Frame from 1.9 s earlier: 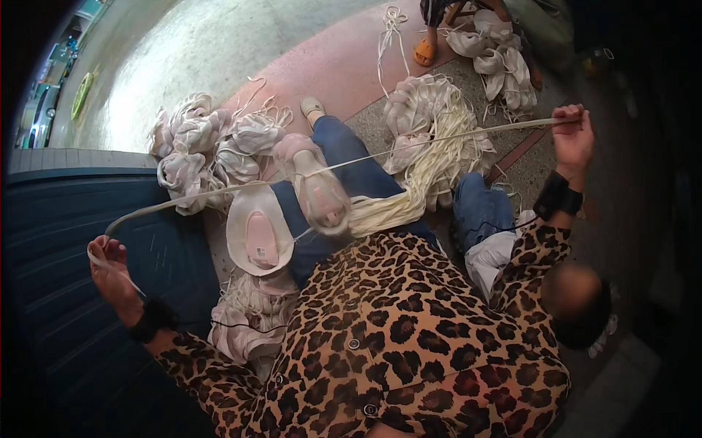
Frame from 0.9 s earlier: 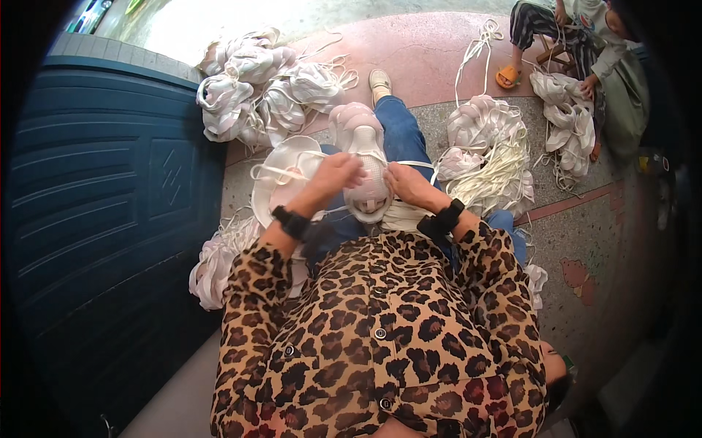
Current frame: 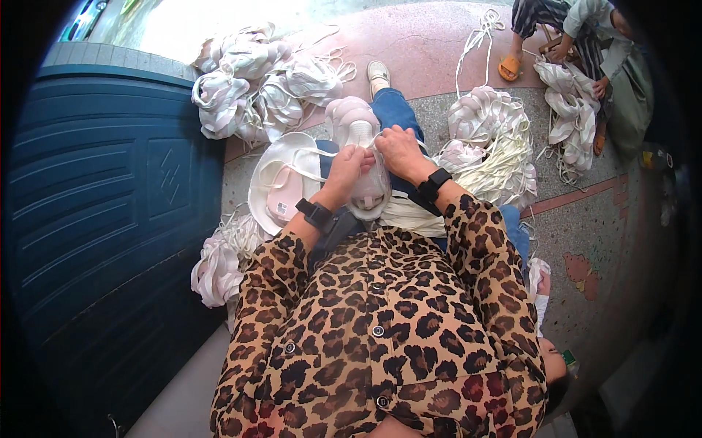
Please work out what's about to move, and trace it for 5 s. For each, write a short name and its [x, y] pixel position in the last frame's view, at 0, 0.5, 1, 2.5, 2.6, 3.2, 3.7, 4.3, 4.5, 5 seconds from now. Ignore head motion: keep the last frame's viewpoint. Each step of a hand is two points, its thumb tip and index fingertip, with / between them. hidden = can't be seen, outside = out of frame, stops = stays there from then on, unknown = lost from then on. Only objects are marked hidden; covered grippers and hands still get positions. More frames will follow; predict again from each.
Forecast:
pink and white mesh shoe upper: [369, 178] [363, 174] [372, 178] [361, 170] [359, 167] [356, 168] [358, 169] [359, 171] [357, 167] [365, 159]
white flat shoelace: [371, 147] [362, 147] [374, 147] [374, 161] [372, 157] [332, 146] [343, 126] [362, 146] [353, 149] [350, 148]
left hand: [363, 151]/[370, 153] [348, 149]/[352, 139] [375, 160]/[366, 160] [363, 130]/[359, 131] [362, 132]/[359, 132] [307, 160]/[308, 159] [331, 150]/[332, 149] [342, 151]/[342, 151] [342, 151]/[340, 150] [360, 158]/[359, 153]
right hand: [383, 150]/[384, 149] [374, 166]/[382, 156] [380, 161]/[381, 155] [391, 195]/[403, 199] [395, 194]/[405, 197] [345, 152]/[348, 146] [358, 119]/[362, 126] [370, 127]/[366, 144] [363, 152]/[358, 156] [362, 146]/[371, 153]

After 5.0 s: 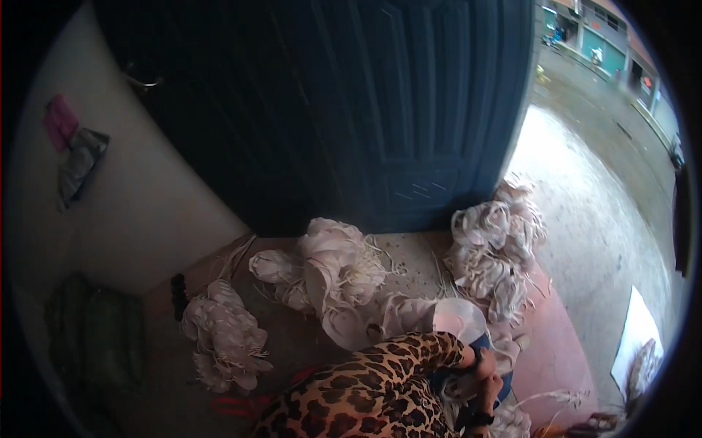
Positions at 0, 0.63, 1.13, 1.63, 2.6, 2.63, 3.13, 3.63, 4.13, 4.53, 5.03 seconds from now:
pink and white mesh shoe upper: [480, 378] [472, 375] [483, 382] [484, 386] [484, 386] [484, 386] [479, 384] [475, 383] [473, 381] [485, 388] [513, 401]
white flat shoelace: [492, 369] [492, 366] [484, 394] [511, 403] [504, 388] [504, 387] [559, 416] [544, 413] [519, 399] [535, 420] [521, 394]
left hand: [483, 376]/[484, 373] [475, 368]/[478, 365] [473, 397]/[479, 398] [522, 400]/[519, 402] [501, 370]/[505, 370] [502, 368]/[506, 367] [493, 358]/[495, 356] [495, 364]/[494, 364] [501, 372]/[502, 370] [499, 399]/[506, 397] [461, 162]/[463, 171]
right hand: [488, 372]/[482, 379] [477, 370]/[476, 372] [478, 422]/[469, 428] [518, 409]/[514, 403] [507, 408]/[499, 404] [506, 410]/[497, 407] [582, 428]/[576, 421] unknown

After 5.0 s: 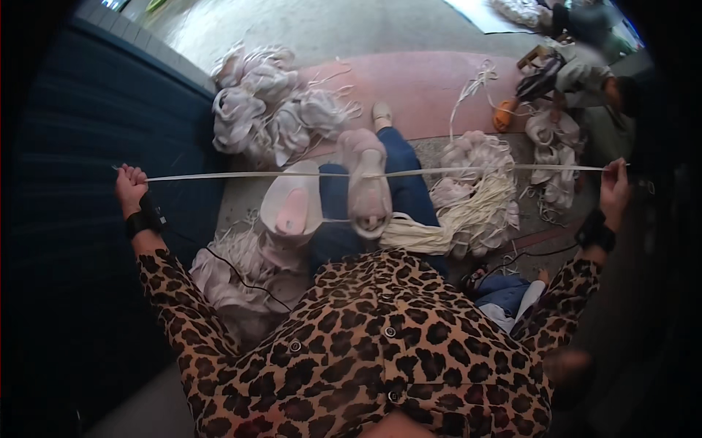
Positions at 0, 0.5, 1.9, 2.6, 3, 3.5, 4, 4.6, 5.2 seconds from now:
white flat shoelace: [370, 175] [366, 181] [366, 180] [378, 183] [374, 171] [388, 174] [371, 180] [362, 178] [393, 160]
left hand: [124, 159]/[131, 160] [348, 186]/[346, 188] [358, 190]/[349, 187] [371, 189]/[369, 184] [369, 167]/[363, 168] [381, 173]/[379, 171] [358, 175]/[357, 171] [347, 172]/[348, 166] [374, 155]/[377, 160]
right hand: [621, 161]/[619, 157] [387, 196]/[385, 195] [375, 194]/[385, 188] [385, 194]/[384, 192] [381, 194]/[381, 192] [543, 111]/[541, 107] [383, 183]/[382, 190] [362, 194]/[362, 194] [630, 83]/[629, 85]

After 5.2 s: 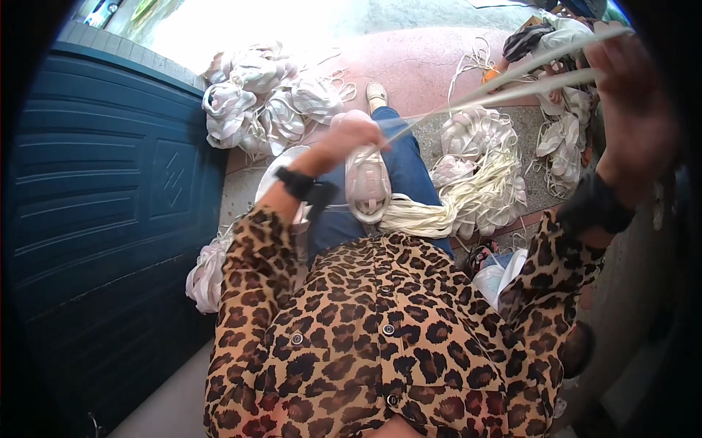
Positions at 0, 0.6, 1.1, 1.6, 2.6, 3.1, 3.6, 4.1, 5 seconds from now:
white flat shoelace: [384, 142] [372, 165] [372, 165] [370, 163] [380, 166] [371, 153] [377, 165] [389, 173] [371, 166]
left hand: [371, 135]/[375, 140] [229, 147]/[233, 148] [354, 178]/[351, 182] [350, 174]/[345, 178] [372, 173]/[371, 169] [380, 136]/[374, 128] [351, 151]/[350, 148] [377, 170]/[385, 166] [354, 170]/[350, 169]

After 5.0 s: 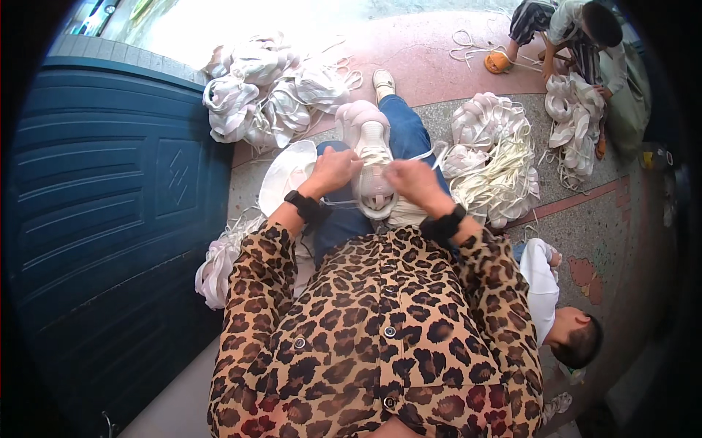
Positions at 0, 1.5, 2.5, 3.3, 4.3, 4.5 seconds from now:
left hand: [357, 165]/[353, 163] [205, 143]/[212, 143] [347, 176]/[345, 179] [354, 180]/[351, 178] [365, 167]/[363, 167] [362, 167]/[359, 169]
right hand: [386, 174]/[391, 174] [484, 124]/[479, 128] [398, 176]/[400, 175] [397, 177]/[400, 176] [385, 124]/[388, 127] [391, 123]/[392, 131]

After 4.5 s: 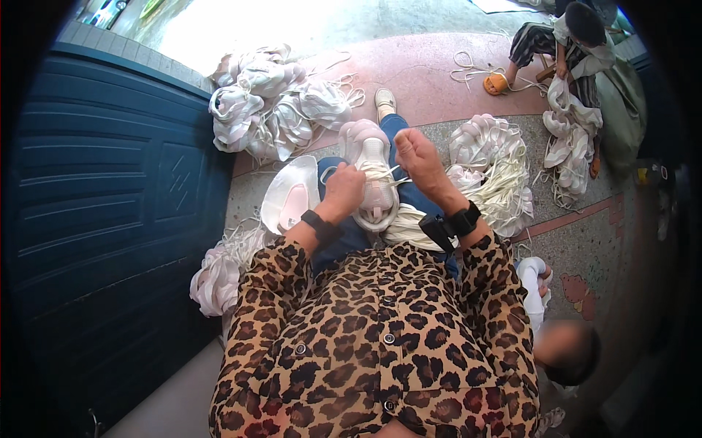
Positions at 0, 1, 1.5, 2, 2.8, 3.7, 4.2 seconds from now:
white flat shoelace: [377, 172] [375, 170] [375, 172] [371, 174] [368, 173] [353, 176] [369, 175]
left hand: [363, 183]/[360, 184] [370, 185]/[374, 170] [373, 194]/[369, 194] [372, 201]/[367, 200] [339, 182]/[343, 174] [220, 152]/[223, 148] [342, 172]/[347, 163]
right hand: [394, 141]/[394, 149] [386, 187]/[383, 177] [391, 174]/[391, 174] [383, 182]/[385, 182] [386, 170]/[379, 161] [384, 190]/[388, 188] [390, 189]/[399, 193]

